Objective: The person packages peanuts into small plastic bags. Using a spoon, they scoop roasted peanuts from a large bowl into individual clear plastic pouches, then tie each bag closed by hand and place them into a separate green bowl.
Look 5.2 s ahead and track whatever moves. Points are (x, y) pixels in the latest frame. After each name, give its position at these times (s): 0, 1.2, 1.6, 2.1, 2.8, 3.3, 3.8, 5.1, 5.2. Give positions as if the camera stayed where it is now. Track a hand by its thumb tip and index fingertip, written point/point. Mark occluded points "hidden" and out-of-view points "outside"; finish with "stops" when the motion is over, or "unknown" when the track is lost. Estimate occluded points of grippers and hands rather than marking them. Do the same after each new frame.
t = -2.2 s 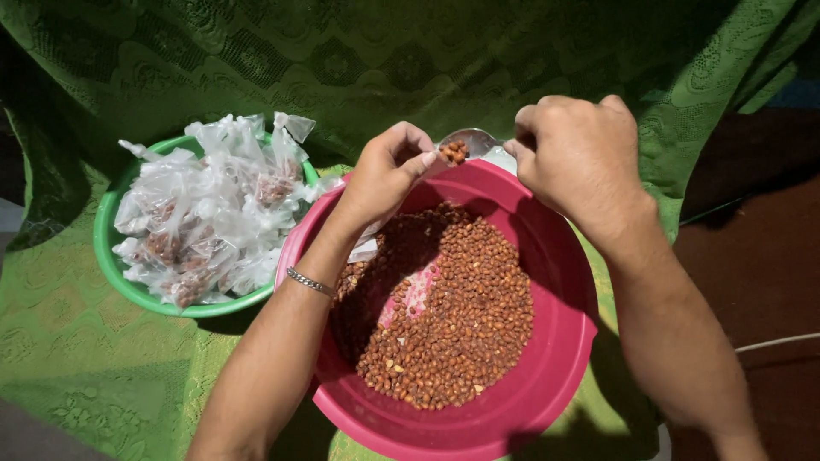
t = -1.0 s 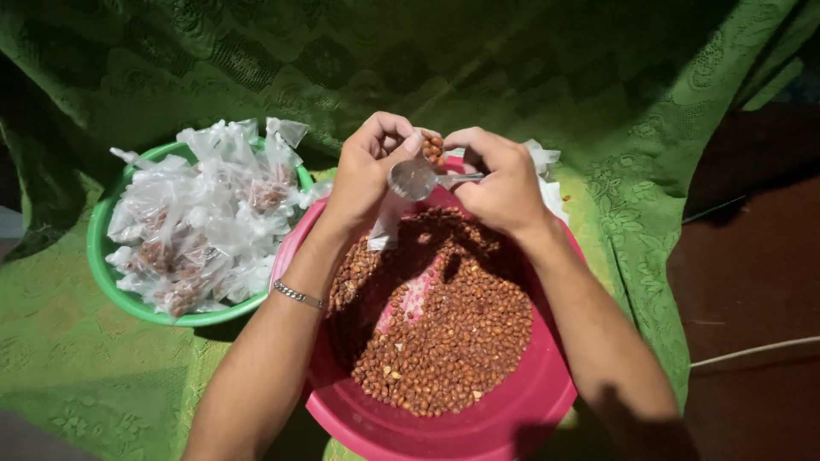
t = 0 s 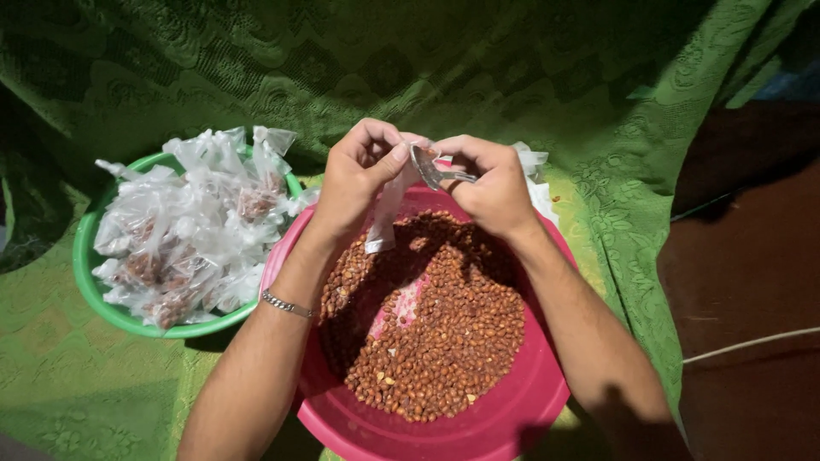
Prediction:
metal spoon: (439, 173) (479, 138) (538, 120) (418, 246) (417, 276) stops
small clear plastic bag of peanuts: (392, 196) (431, 191) (436, 170) (377, 131) (413, 143) (452, 152) (432, 185) (424, 186) (417, 180)
left hand: (411, 144)/(401, 141) (423, 169)/(433, 192) (422, 166)/(423, 190) (371, 130)/(378, 144) (404, 150)/(414, 171) (422, 165)/(425, 190) (436, 178)/(429, 203) (426, 196)/(432, 146) (427, 181)/(431, 146)
right hand: (432, 173)/(424, 148) (461, 140)/(458, 144) (497, 111)/(491, 122) (435, 260)/(435, 252) (409, 192)/(415, 181) (491, 112)/(491, 136) (439, 191)/(416, 154) (428, 162)/(428, 177) (429, 159)/(427, 172)

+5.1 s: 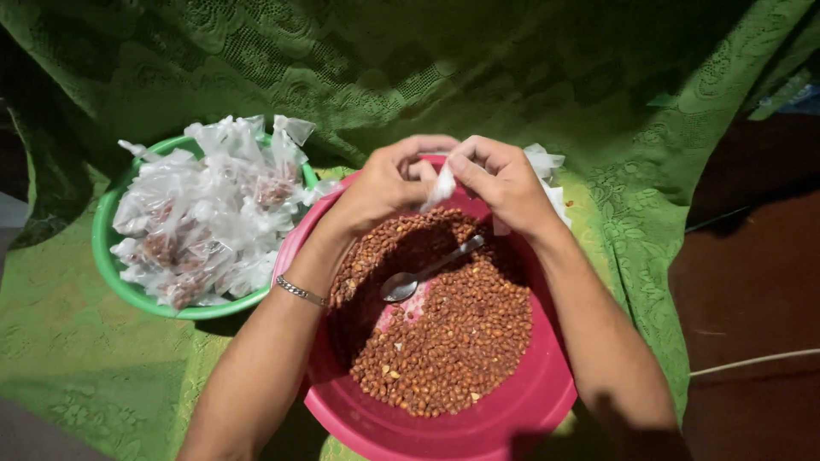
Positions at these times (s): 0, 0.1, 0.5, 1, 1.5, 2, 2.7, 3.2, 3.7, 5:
small clear plastic bag of peanuts: (443, 183) (436, 177) (441, 207) (445, 204) (426, 192) (420, 174) (432, 191) (445, 186) (440, 194) (79, 152)
left hand: (445, 193)/(453, 144) (447, 178)/(452, 144) (448, 197)/(455, 182) (444, 219)/(433, 218) (433, 183)/(432, 187) (430, 175)/(425, 174) (443, 187)/(442, 190) (443, 182)/(452, 164) (439, 173)/(443, 164) (54, 153)/(45, 141)
right hand: (449, 159)/(448, 174) (449, 157)/(446, 170) (454, 178)/(451, 188) (448, 197)/(449, 215) (438, 180)/(442, 193) (417, 217)/(416, 209) (435, 190)/(437, 189) (453, 176)/(452, 181) (444, 190)/(443, 186) (455, 165)/(454, 165)

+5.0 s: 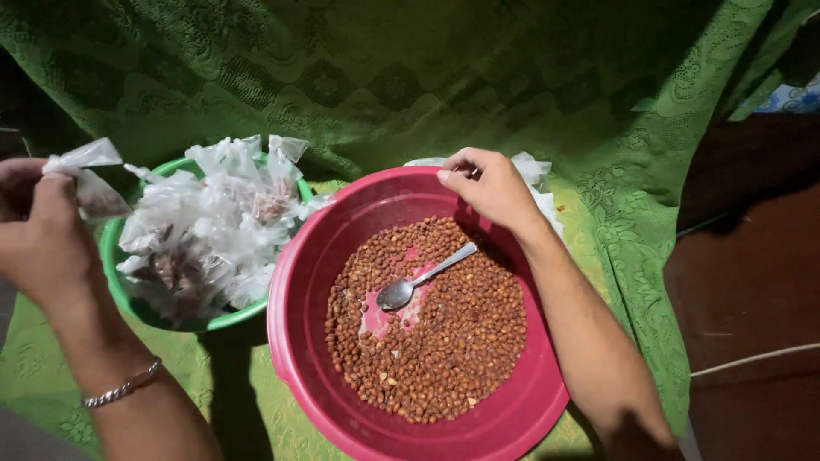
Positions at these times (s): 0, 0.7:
left hand: (65, 178)/(56, 168) (277, 148)/(275, 131)

